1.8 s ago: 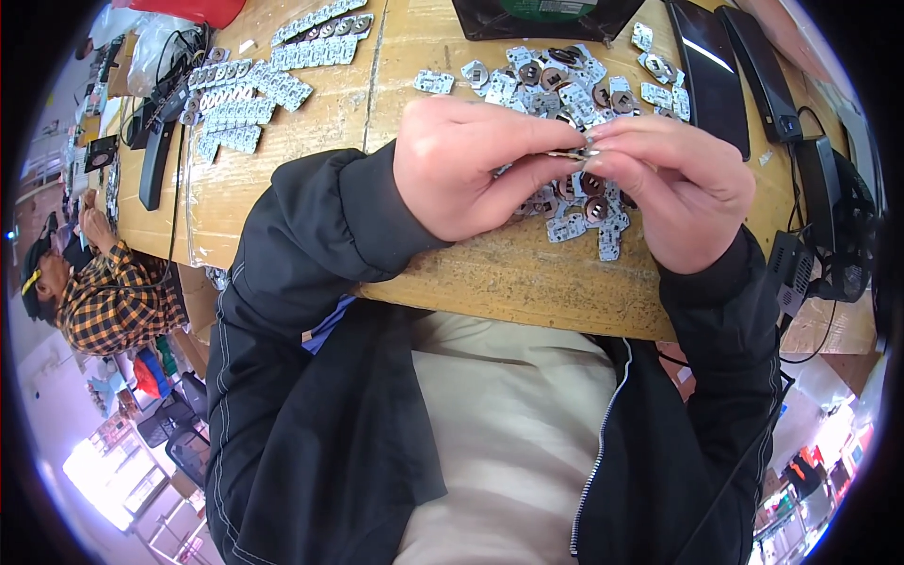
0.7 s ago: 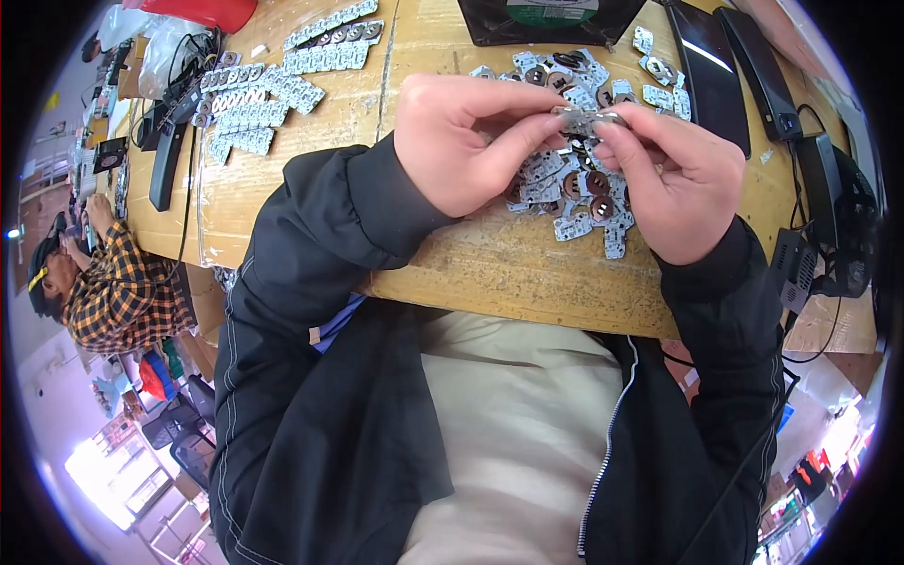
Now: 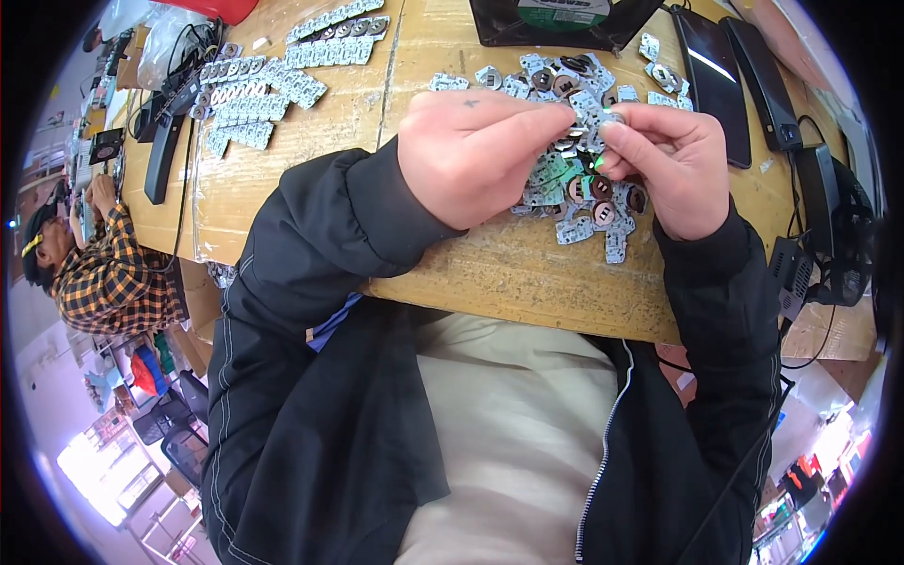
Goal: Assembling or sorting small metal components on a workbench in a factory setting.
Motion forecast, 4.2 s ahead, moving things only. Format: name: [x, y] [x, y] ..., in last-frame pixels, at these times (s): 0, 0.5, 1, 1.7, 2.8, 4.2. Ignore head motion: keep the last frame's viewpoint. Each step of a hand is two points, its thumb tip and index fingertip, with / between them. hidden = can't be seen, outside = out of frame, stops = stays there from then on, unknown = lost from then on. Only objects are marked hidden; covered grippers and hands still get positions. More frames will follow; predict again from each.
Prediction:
small round metal component: [610, 119] [613, 114] [599, 132] [605, 134] [598, 143] [603, 127]
left hand: [543, 128]/[569, 113] [537, 131]/[571, 117] [551, 129]/[570, 112] [562, 145]/[581, 123] unknown
right hand: [607, 132]/[595, 117] [612, 120]/[598, 104] [614, 141]/[600, 120] [614, 147]/[603, 126] [608, 153]/[594, 130] [617, 130]/[598, 113]

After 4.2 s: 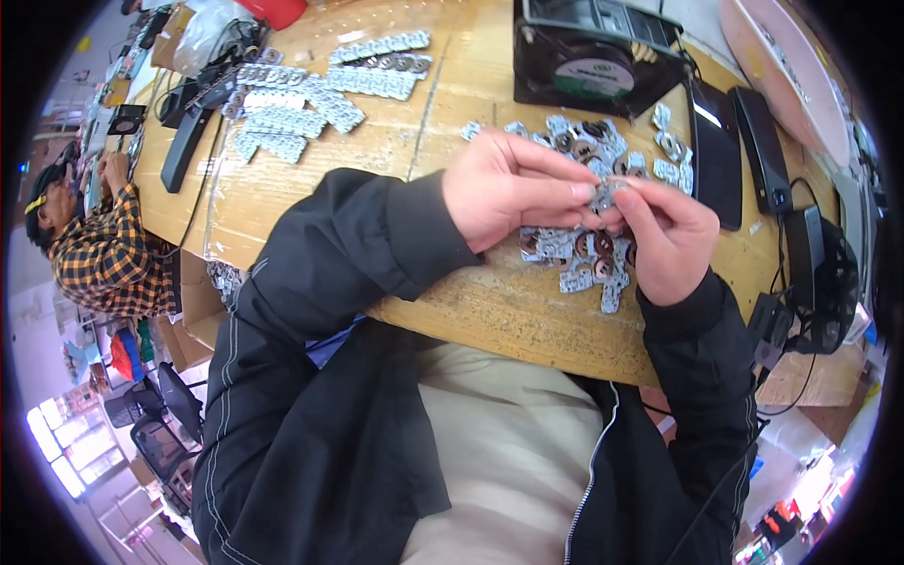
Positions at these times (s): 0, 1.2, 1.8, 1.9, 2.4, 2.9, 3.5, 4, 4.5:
small round metal component: [610, 191] [661, 150] [583, 199] [601, 194] [616, 171] [618, 166] [643, 158] [634, 159] [626, 158]
strip of small circuit boards: hidden hidden hidden hidden [319, 94] [516, 128] [449, 159] [432, 214] [428, 223]
left hand: [577, 190]/[596, 180] outside [524, 213]/[524, 190] [413, 144]/[415, 112] [299, 62]/[324, 49] [496, 147]/[524, 91] [478, 176]/[476, 155] [437, 227]/[417, 218] [402, 198]/[402, 187]
right hand: [622, 194]/[607, 176] [664, 157]/[658, 145] [599, 207]/[589, 202] [603, 202]/[595, 195] [619, 183]/[617, 171] [624, 174]/[611, 162] [649, 163]/[637, 157] [640, 162]/[629, 157] [630, 166]/[623, 159]

